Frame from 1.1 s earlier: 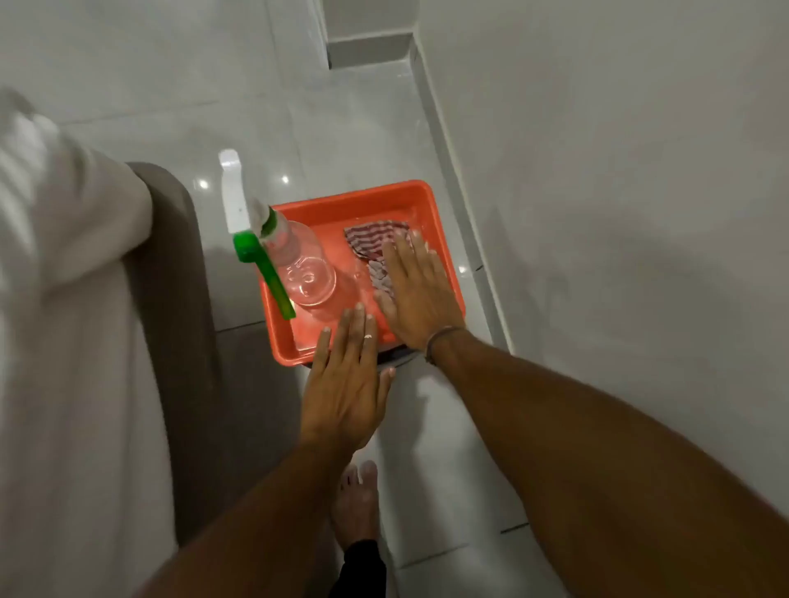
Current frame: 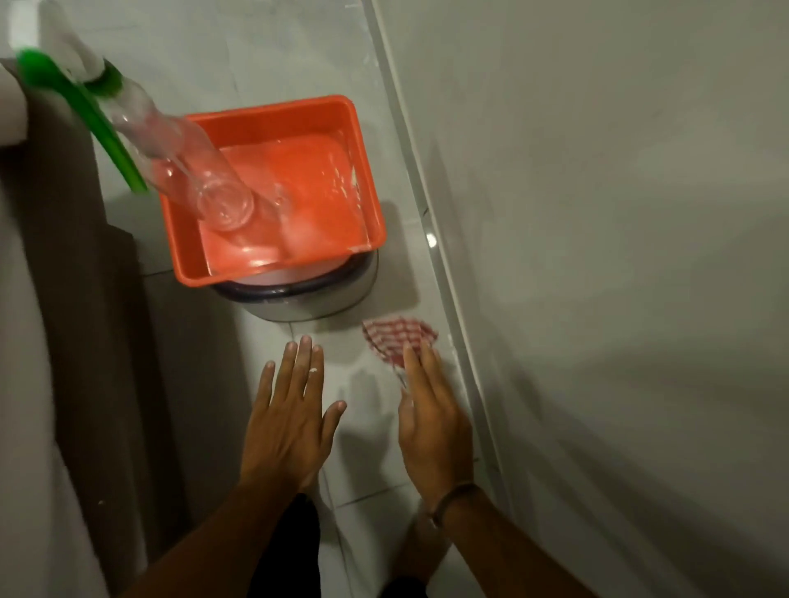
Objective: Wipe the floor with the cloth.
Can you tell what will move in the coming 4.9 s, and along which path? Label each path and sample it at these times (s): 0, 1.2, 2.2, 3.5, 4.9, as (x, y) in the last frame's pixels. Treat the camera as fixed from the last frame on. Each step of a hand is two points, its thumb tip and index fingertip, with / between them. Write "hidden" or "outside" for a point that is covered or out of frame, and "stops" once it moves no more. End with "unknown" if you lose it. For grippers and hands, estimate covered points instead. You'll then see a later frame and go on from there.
red and white checkered cloth: (399, 344) (404, 329) (439, 365) (434, 354) (450, 402)
left hand: (341, 400)/(315, 354) (365, 381)/(350, 349) stops
right hand: (406, 397)/(416, 356) (392, 347)/(402, 322) (434, 385)/(444, 363) (428, 372)/(438, 348) (434, 422)/(452, 395)

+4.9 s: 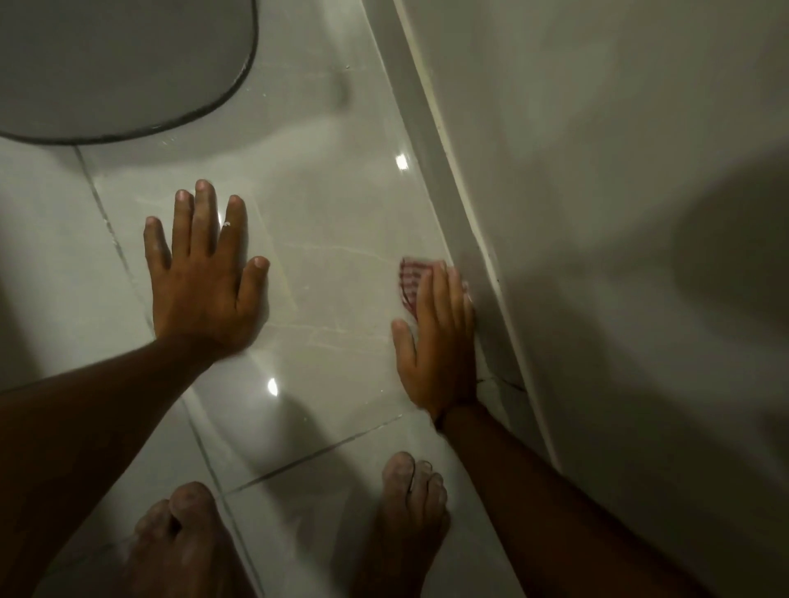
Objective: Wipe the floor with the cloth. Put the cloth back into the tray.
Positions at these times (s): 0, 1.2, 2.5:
red and white checkered cloth: (427, 284) (513, 409) hidden
left hand: (258, 256)/(225, 197) (173, 436)/(146, 351) unknown
right hand: (399, 321)/(429, 271) (544, 439)/(501, 393) unknown

